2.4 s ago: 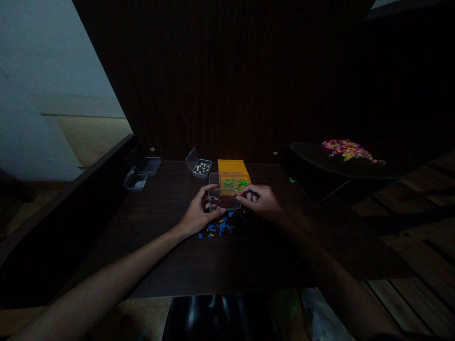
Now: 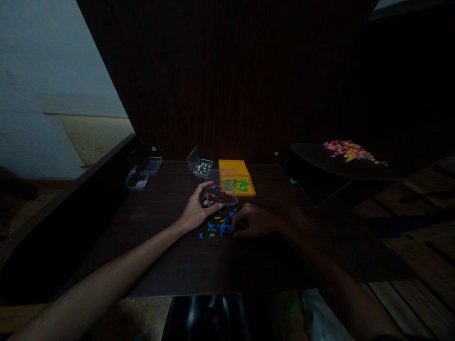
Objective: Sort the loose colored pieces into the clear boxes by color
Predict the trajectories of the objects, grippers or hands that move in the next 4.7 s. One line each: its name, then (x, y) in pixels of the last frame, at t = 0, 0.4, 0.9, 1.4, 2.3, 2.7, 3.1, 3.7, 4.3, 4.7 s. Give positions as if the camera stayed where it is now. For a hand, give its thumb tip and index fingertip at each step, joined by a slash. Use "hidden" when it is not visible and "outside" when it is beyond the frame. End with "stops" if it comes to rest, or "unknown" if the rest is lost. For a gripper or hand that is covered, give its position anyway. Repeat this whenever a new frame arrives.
clear hinged box with dark red pieces: (220, 193) (221, 194) (225, 197) (228, 200) (221, 194) (222, 195) (222, 195) (223, 195) (228, 200) (228, 201)
left hand: (223, 206)/(215, 185) (223, 206)/(215, 185) (228, 211)/(220, 188) (229, 215)/(222, 190) (224, 206)/(215, 184) (225, 207)/(216, 185) (225, 207)/(216, 185) (225, 208)/(217, 186) (230, 214)/(222, 190) (231, 216)/(223, 191)
right hand: (235, 238)/(234, 234) (231, 240)/(231, 237) (237, 199)/(236, 200) (239, 199)/(237, 200) (235, 224)/(232, 222) (233, 225)/(229, 223) (234, 226)/(229, 222) (232, 222)/(230, 224) (239, 199)/(236, 199) (239, 200)/(236, 199)

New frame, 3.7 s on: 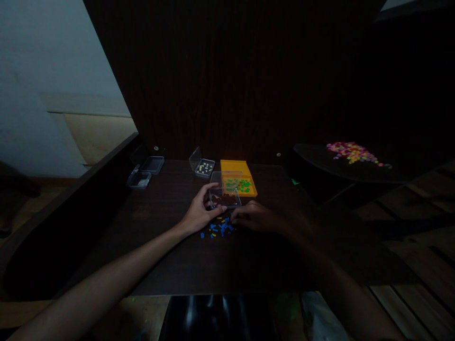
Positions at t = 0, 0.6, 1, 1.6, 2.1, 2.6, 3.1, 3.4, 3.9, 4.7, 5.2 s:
left hand: (227, 208)/(219, 186) (231, 214)/(224, 191) (233, 216)/(225, 191) (226, 207)/(218, 186) (226, 207)/(218, 186) (227, 208)/(219, 186) (233, 216)/(225, 191) (232, 216)/(225, 191) (230, 214)/(223, 190) (225, 205)/(216, 184) (224, 204)/(216, 184)
right hand: (233, 222)/(231, 224) (240, 200)/(238, 200) (241, 200)/(238, 199) (235, 221)/(231, 218) (232, 221)/(227, 216) (234, 205)/(232, 205) (238, 201)/(234, 201) (238, 201)/(234, 199) (241, 202)/(235, 199) (225, 221)/(223, 219) (227, 217)/(227, 218)

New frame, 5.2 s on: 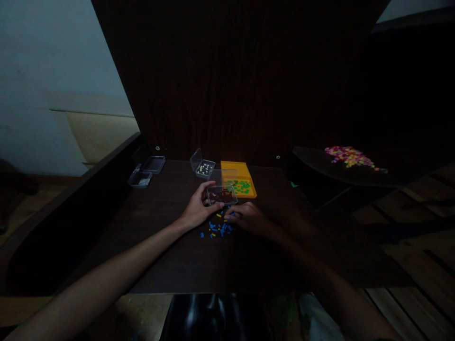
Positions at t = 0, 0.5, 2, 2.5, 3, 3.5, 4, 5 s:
clear hinged box with dark red pieces: (222, 192) (226, 196) (230, 205) (230, 203) (230, 203) (230, 203) (230, 203) (221, 190)
left hand: (224, 204)/(216, 184) (229, 211)/(221, 188) (236, 221)/(231, 196) (235, 220)/(229, 195) (235, 220)/(229, 194) (235, 220)/(228, 194) (234, 219)/(228, 194) (223, 202)/(215, 181)
right hand: (226, 218)/(226, 219) (233, 204)/(234, 203) (229, 206)/(224, 205) (233, 208)/(229, 207) (231, 210)/(226, 210) (231, 212)/(224, 208) (231, 211)/(225, 207) (226, 222)/(224, 219)

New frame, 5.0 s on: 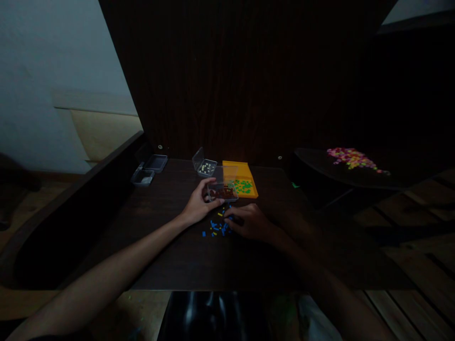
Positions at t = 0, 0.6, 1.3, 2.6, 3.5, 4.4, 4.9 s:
left hand: (224, 201)/(217, 181) (225, 201)/(217, 180) (225, 201)/(217, 181) (230, 209)/(222, 186) (229, 208)/(221, 185) (226, 205)/(219, 183) (227, 205)/(219, 183)
right hand: (227, 221)/(226, 218) (224, 217)/(225, 218) (225, 221)/(223, 219) (229, 193)/(227, 193) (233, 192)/(226, 191) (223, 227)/(221, 227) (224, 226)/(222, 226)

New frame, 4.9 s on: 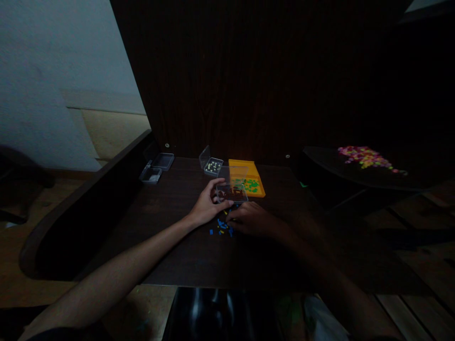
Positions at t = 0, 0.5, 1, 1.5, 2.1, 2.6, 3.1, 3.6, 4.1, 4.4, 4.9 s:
right hand: (231, 224)/(228, 224) (230, 222)/(229, 223) (229, 196)/(228, 195) (232, 194)/(225, 190) (228, 195)/(225, 194) (229, 194)/(229, 195) (230, 193)/(228, 193) (230, 195)/(227, 196) (239, 216)/(237, 216) (238, 239)/(236, 233) (239, 233)/(236, 233)

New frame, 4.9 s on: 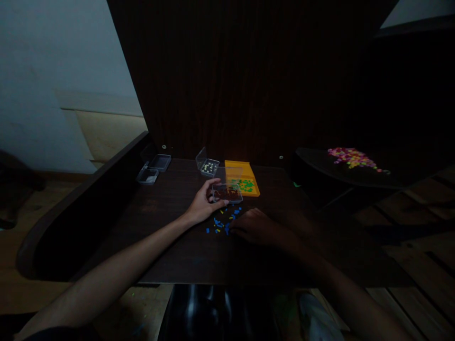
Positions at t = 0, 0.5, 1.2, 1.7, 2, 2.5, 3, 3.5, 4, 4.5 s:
clear hinged box with dark red pieces: (226, 190) (226, 190) (226, 188) (226, 189) (225, 192) (223, 193) (226, 192) (212, 173) (183, 163) (178, 168)
left hand: (229, 202)/(221, 182) (228, 203)/(220, 182) (228, 204)/(221, 180) (228, 203)/(220, 180) (230, 208)/(223, 184) (232, 210)/(226, 186) (229, 207)/(223, 184) (216, 189)/(206, 170) (190, 172)/(176, 161) (183, 176)/(173, 168)
right hand: (235, 231)/(232, 231) (234, 228)/(230, 226) (233, 228)/(232, 227) (235, 218)/(232, 218) (234, 196)/(230, 194) (225, 201)/(223, 200) (236, 187)/(232, 188) (262, 188)/(258, 189) stops

